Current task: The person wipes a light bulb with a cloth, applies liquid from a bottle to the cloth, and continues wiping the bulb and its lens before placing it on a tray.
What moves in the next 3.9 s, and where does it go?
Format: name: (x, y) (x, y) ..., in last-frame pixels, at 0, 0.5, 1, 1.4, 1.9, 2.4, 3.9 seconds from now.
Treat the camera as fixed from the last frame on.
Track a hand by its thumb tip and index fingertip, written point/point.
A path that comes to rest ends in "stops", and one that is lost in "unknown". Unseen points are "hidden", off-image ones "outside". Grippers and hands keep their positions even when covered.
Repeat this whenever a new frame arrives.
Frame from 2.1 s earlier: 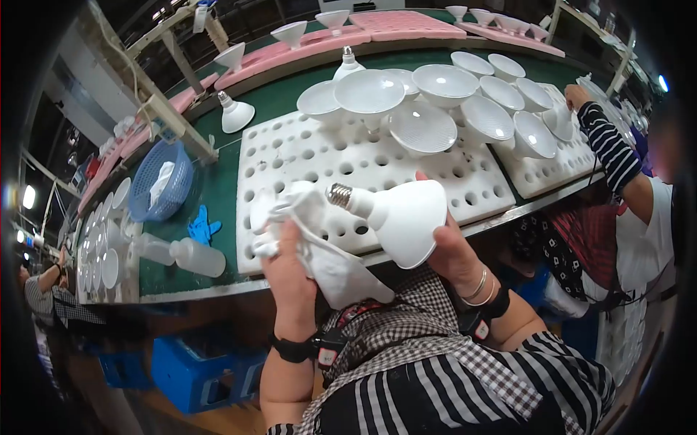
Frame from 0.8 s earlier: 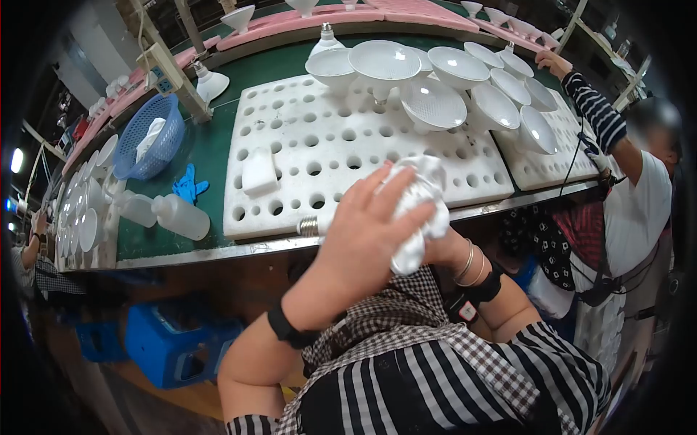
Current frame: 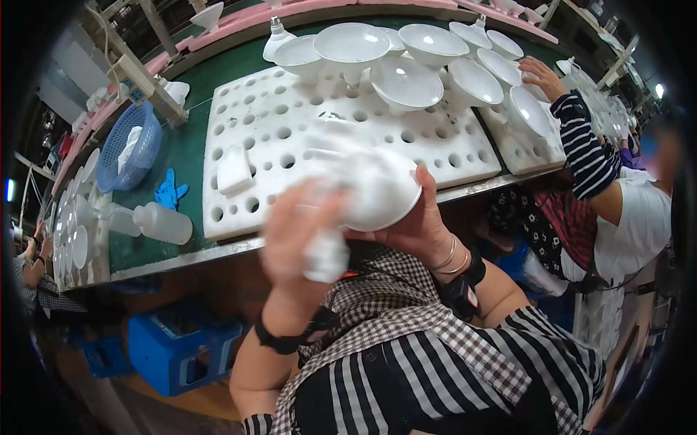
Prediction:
white reflector light bulb: (379, 190) (407, 165) (236, 37) (216, 44) (205, 52) (193, 60) (193, 60)
white reflector light bulb: (300, 57) (300, 57) (300, 57) (300, 57) (300, 57) hidden (366, 187)
white cloth: (332, 212) (314, 169) (305, 150) stops
left hand: (334, 228)/(328, 198) (323, 118)/(313, 80) (182, 62)/(188, 65) (193, 57)/(188, 57) (235, 38)/(231, 32) (320, 76)/(326, 33) (372, 214)/(353, 148)
right hand: (430, 163)/(359, 166) (458, 145)/(377, 152) (401, 171)/(382, 142) (411, 159)/(409, 133) (408, 168)/(403, 143) (406, 165)/(404, 140) (373, 236)/(356, 189)

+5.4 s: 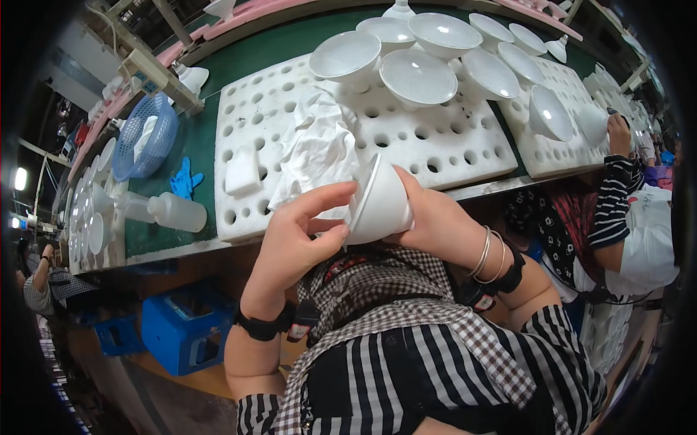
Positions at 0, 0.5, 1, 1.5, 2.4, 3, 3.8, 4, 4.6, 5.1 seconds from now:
white reflector light bulb: (379, 202) (391, 194) (369, 186) (370, 167) (340, 150) (345, 143) stops
left hand: (342, 229)/(353, 188) (352, 226)/(362, 166) (340, 195)/(339, 144) (305, 184)/(302, 149) (339, 160)/(313, 127) (336, 142)/(316, 120) (336, 132)/(319, 109) (341, 156)/(321, 114) (333, 141)/(318, 116) (339, 140)/(320, 121)
right hand: (390, 237)/(386, 172) (401, 219)/(390, 152) (402, 204)/(379, 141) (395, 211)/(379, 191) (380, 176)/(370, 144) (384, 168)/(370, 137) (387, 175)/(366, 144) (384, 180)/(364, 149) (381, 180)/(362, 146) (380, 187)/(361, 149)

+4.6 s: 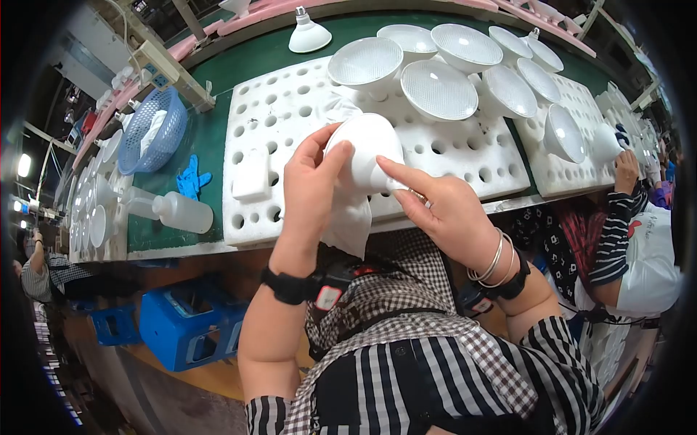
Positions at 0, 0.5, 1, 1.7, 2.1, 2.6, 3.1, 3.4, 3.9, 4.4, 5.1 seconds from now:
white reflector light bulb: (368, 153) (368, 154) (368, 153) (364, 154) (366, 154) (382, 157) (405, 166) (376, 156) (385, 151) (378, 151) (379, 153)
white cloth: (348, 215) (348, 215) (348, 215) (348, 215) (348, 215) (352, 209) (374, 165) (341, 205) (340, 195) (345, 205) (345, 205)
white sponge block: (251, 174) (251, 174) (251, 174) (251, 174) (251, 174) (251, 174) (251, 174) (251, 174) (251, 174) (247, 156) (336, 131)
left hand: (352, 152)/(337, 124) (359, 152)/(338, 130) (358, 165)/(340, 131) (348, 168)/(339, 140) (346, 166)/(340, 141) (335, 177)/(324, 150) (384, 169)/(402, 142) (305, 142)/(307, 123) (329, 142)/(327, 116) (265, 170)/(250, 149) (347, 167)/(356, 136)
right hand: (400, 197)/(383, 161) (398, 204)/(381, 163) (401, 208)/(381, 168) (400, 209)/(381, 167) (402, 204)/(384, 165) (426, 195)/(417, 156) (422, 186)/(419, 156) (416, 185)/(413, 155) (431, 177)/(423, 152) (409, 184)/(412, 149) (411, 179)/(408, 149)

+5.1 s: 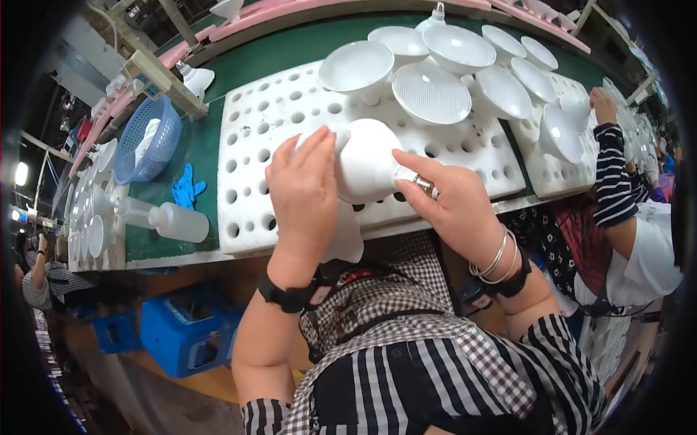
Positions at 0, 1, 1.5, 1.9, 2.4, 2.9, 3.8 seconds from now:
white reflector light bulb: (370, 162) (371, 162) (383, 147) (387, 134) (382, 165) (363, 149) (340, 185)
white sponge block: (327, 141) (306, 131) (357, 197) (359, 125) (324, 154) (343, 159) hidden
left hand: (339, 177)/(347, 146) (321, 158)/(323, 127) (359, 225)/(367, 204) (354, 153)/(358, 128) (329, 182)/(333, 155) (361, 190)/(368, 163) (353, 189)/(332, 157)
right hand: (403, 188)/(400, 157) (407, 184)/(405, 159) (426, 154)/(417, 144) (413, 162)/(413, 133) (431, 143)/(425, 142) (395, 162)/(399, 141) (349, 195)/(347, 158)

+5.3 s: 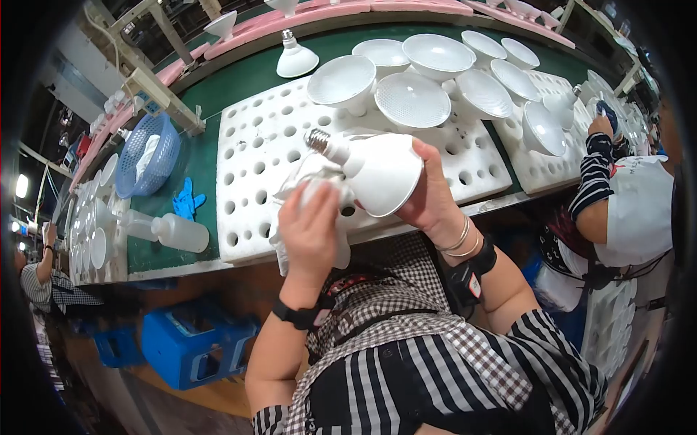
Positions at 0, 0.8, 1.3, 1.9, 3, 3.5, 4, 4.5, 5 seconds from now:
white reflector light bulb: (377, 170) (385, 184) (390, 160) (388, 181) (384, 182) (371, 190) (376, 159) (400, 162) (323, 143)
white cloth: (305, 190) (305, 190) (305, 190) (305, 190) (305, 190) (305, 190) (305, 190) (305, 190) (371, 163)
white sponge block: (323, 192) (353, 157) (364, 179) (306, 151) (356, 198) (288, 186) (410, 170) (216, 201) (216, 201)
left hand: (339, 215)/(343, 196) (344, 163)/(352, 157) (368, 192)/(381, 163) (298, 159)/(301, 139) (362, 211)/(373, 187) (318, 160)/(315, 145) (383, 200)/(393, 171) (310, 189)/(287, 154) (402, 202)/(406, 176)
right hand: (417, 137)/(370, 141) (425, 145)/(367, 144) (430, 136)/(377, 138) (428, 136)/(378, 142) (420, 142)/(377, 138) (413, 141)/(359, 155) (417, 145)/(372, 144) (449, 131)/(392, 131) (427, 151)/(378, 147)

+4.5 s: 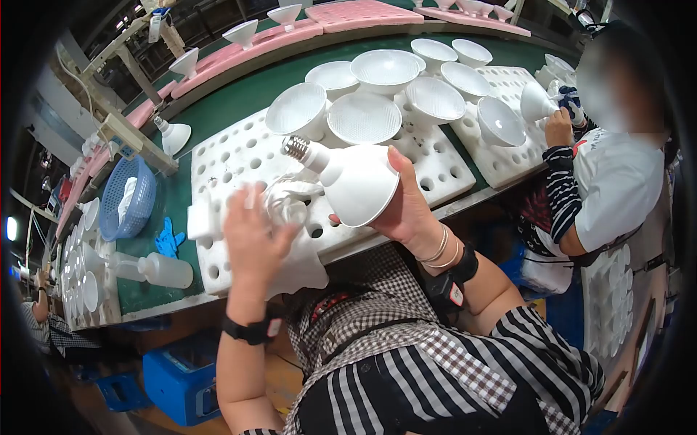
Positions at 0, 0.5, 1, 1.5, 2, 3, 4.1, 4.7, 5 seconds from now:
white reflector light bulb: (354, 181) (282, 173) (352, 197) (327, 179) (367, 208) (356, 201) (352, 222) (335, 229) (343, 229)
white cloth: (292, 234) (323, 186) (269, 230) (361, 215) (307, 205) (273, 245) (310, 260) (304, 268) (303, 267)
left hand: (278, 216)/(252, 186) (360, 217)/(359, 193) (183, 172)/(207, 172) (371, 246)/(383, 229) (310, 209)/(295, 187) (250, 206)/(254, 194) (311, 213)/(286, 170) (277, 192)/(280, 196) (289, 202)/(281, 190)
right hand: (396, 143)/(344, 152) (377, 166)/(334, 169) (382, 160)/(342, 171) (394, 158)/(344, 174) (389, 162)/(335, 182) (399, 161)/(334, 186) (384, 170)/(335, 195) (365, 215)/(336, 193) (360, 245)/(363, 168)

